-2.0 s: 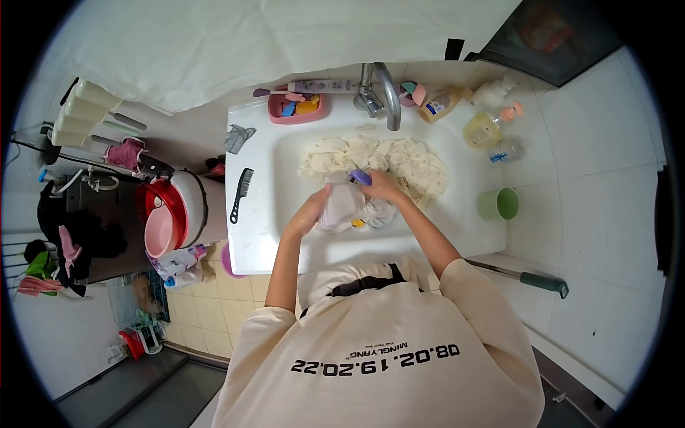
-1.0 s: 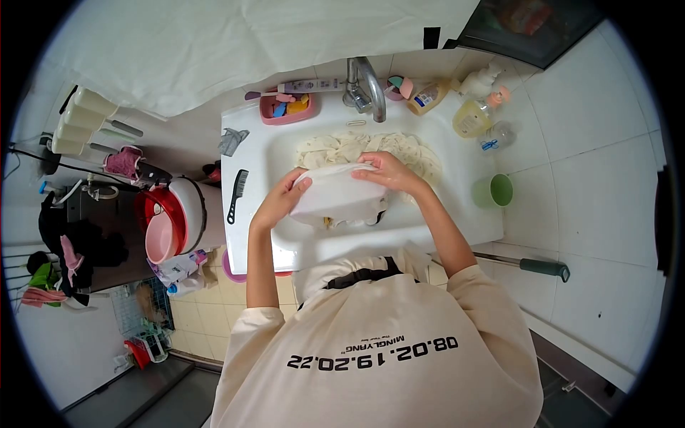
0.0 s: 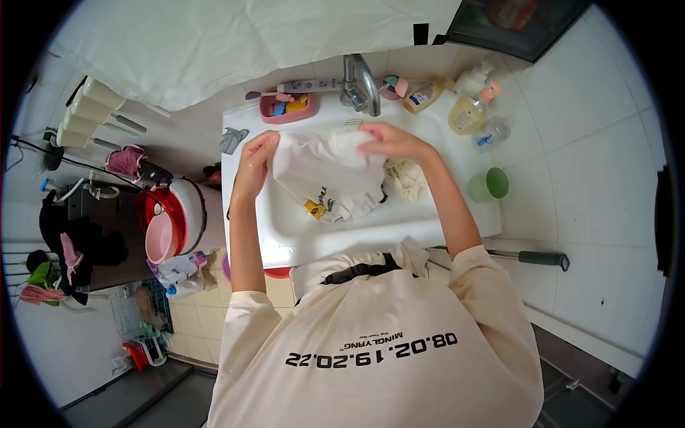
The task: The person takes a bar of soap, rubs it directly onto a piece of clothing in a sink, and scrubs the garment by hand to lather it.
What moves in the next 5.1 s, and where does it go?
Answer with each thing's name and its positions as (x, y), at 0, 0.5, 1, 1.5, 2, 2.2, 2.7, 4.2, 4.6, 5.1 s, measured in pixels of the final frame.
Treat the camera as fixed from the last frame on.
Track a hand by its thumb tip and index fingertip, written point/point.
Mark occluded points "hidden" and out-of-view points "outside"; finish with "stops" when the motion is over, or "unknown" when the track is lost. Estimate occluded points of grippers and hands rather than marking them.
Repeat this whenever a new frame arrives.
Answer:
white printed garment: (330, 173) (330, 182) (342, 197) (340, 198) (343, 205) (344, 192) (339, 189) (342, 178) (344, 196) (336, 181)
left hand: (274, 136)/(283, 144) (310, 137)/(319, 143) (329, 170)/(342, 173) (326, 168)/(341, 172) (330, 168)/(344, 169) (322, 165)/(333, 173) (306, 169)/(310, 161) (318, 165)/(324, 170) (323, 161)/(341, 171) (306, 157)/(306, 173)
right hand: (358, 144)/(357, 141) (331, 162)/(334, 164) (328, 162)/(339, 175) (325, 169)/(336, 179) (327, 173)/(336, 177) (335, 154)/(348, 163) (344, 175)/(340, 168) (343, 136)/(336, 135) (328, 163)/(343, 178) (344, 144)/(355, 161)

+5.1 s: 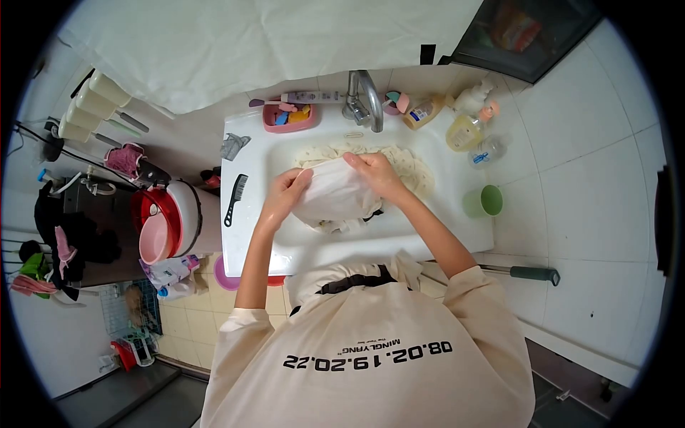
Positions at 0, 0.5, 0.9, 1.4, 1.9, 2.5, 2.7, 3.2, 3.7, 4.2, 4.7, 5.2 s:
white printed garment: (337, 195) (339, 193) (337, 197) (331, 218) (343, 213) (332, 221) (348, 198) (327, 211) (343, 213) (343, 213) (334, 223) (330, 203)
left hand: (309, 170)/(308, 185) (309, 182)/(314, 172) (309, 178)/(307, 176) (316, 158)/(327, 175) (324, 166)/(335, 192) (320, 164)/(337, 187) (326, 170)/(335, 182) (319, 177)/(328, 176) (328, 177)/(341, 184) (328, 182)/(343, 187) (323, 178)/(341, 183) (312, 178)/(313, 181)
right hand: (347, 159)/(356, 176) (360, 181)/(355, 169) (356, 169)/(356, 167) (323, 182)/(332, 185) (330, 169)/(336, 181) (323, 170)/(332, 180) (342, 142)/(355, 156) (322, 192)/(342, 204) (331, 174)/(341, 189) (332, 171)/(341, 182) (321, 183)/(334, 191) (336, 202)/(337, 200)

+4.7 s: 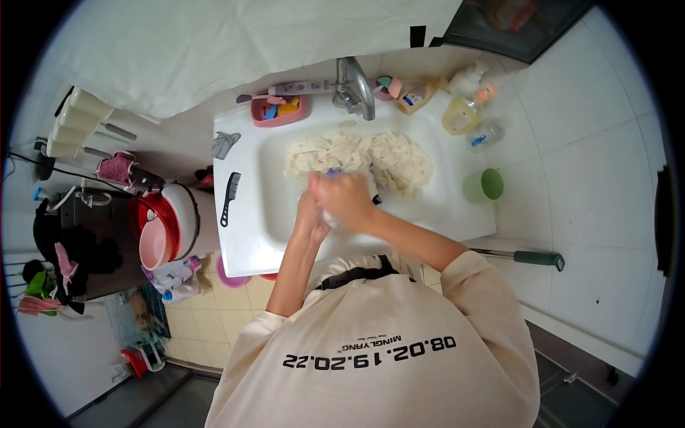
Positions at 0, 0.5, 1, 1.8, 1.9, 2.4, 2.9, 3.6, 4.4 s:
white printed garment: (330, 217) (324, 197) (321, 202) (360, 192) (327, 198) (366, 195) (357, 192) (327, 202) (325, 203)
left hand: (316, 172)/(335, 176) (304, 173)/(305, 175) (307, 163)/(325, 167) (295, 176)/(314, 174) (299, 175)/(319, 177) (299, 177)/(318, 174) (292, 180)/(312, 180) (307, 180)/(305, 172) (306, 177)/(320, 175)
right hand: (313, 178)/(328, 185) (330, 196)/(331, 194) (305, 179)/(321, 184) (304, 179)/(319, 190) (306, 171)/(320, 184) (313, 184)/(325, 195) (304, 188)/(317, 191) (315, 170)/(325, 179) (316, 171)/(330, 183)

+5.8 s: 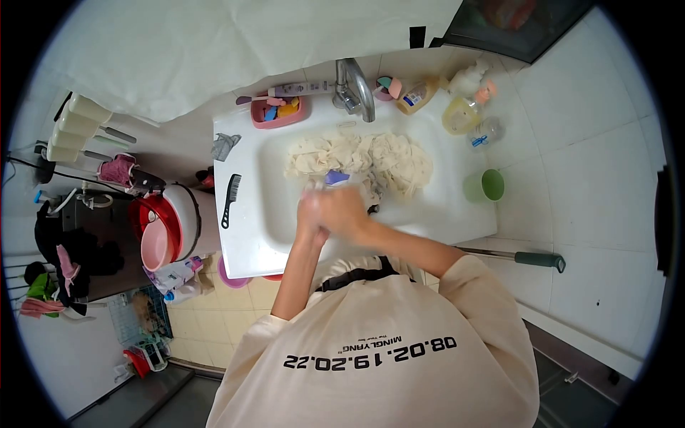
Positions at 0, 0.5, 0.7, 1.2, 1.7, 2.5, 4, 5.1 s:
white printed garment: (362, 193) (337, 203) (337, 205) (310, 201) (341, 195) (345, 186) (336, 196) (319, 201)
left hand: (309, 186)/(323, 179) (321, 179)/(336, 180) (325, 180)/(338, 179) (320, 182)/(335, 181) (316, 177)/(332, 174) (320, 178)/(337, 179) (316, 179)/(319, 182) (310, 176)/(327, 176)
right hand: (309, 194)/(326, 203) (327, 180)/(338, 191) (329, 182)/(341, 191) (319, 185)/(335, 196) (329, 159)/(339, 170) (319, 188)/(333, 197) (339, 172)/(347, 167) (320, 185)/(333, 195)

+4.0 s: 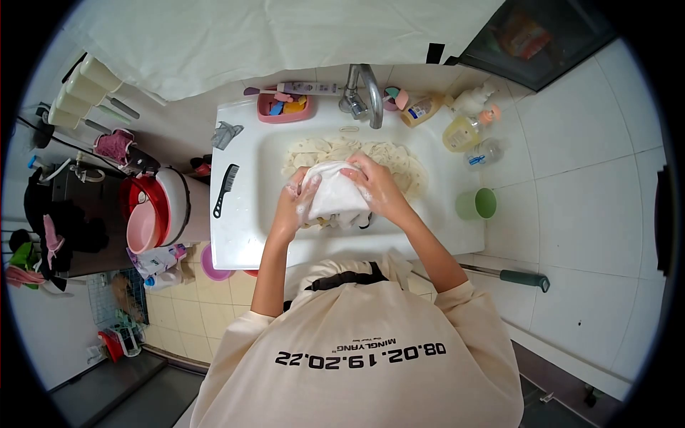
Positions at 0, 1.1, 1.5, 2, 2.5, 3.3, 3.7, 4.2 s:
white printed garment: (337, 196) (319, 200) (329, 204) (319, 201) (315, 199) (320, 201) (330, 205) (337, 194)
left hand: (319, 177)/(321, 181) (313, 174)/(329, 176) (316, 172)/(332, 181) (310, 173)/(328, 179) (307, 175)/(322, 172) (311, 174)/(330, 179) (315, 176)/(333, 179) (307, 171)/(325, 171)
right hand: (343, 173)/(350, 169) (322, 184)/(333, 195) (327, 175)/(334, 175) (323, 181)/(331, 184) (317, 181)/(330, 191) (327, 182)/(335, 187) (331, 178)/(336, 181) (343, 155)/(337, 157)

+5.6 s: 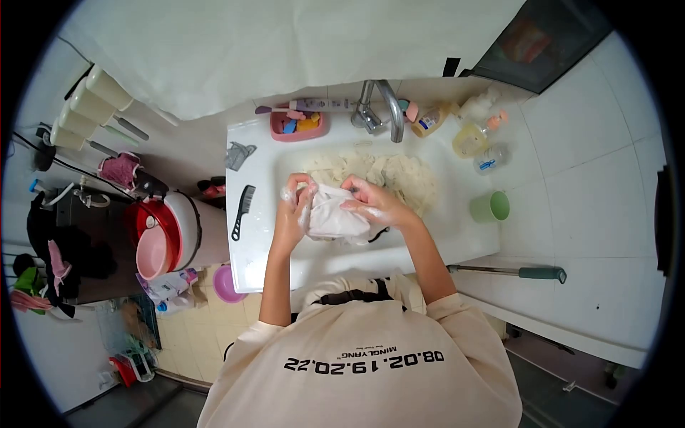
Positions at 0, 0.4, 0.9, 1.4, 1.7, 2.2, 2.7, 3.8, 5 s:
white printed garment: (337, 214) (339, 212) (340, 234) (346, 219) (341, 234) (373, 221) (375, 220) (358, 218) (347, 224)
left hand: (315, 187)/(314, 187) (329, 189)/(335, 195) (328, 202)/(342, 209) (328, 209)/(340, 211) (331, 206)/(343, 210) (325, 199)/(339, 205) (331, 199)/(344, 204) (339, 199)/(352, 205) (338, 200)/(350, 201)
right hand: (345, 208)/(343, 197) (339, 195)/(347, 193) (332, 211)/(339, 211) (337, 221)/(340, 220) (336, 214)/(344, 215) (330, 208)/(337, 213) (333, 209)/(342, 218) (340, 210)/(348, 216) (343, 220)/(349, 216)

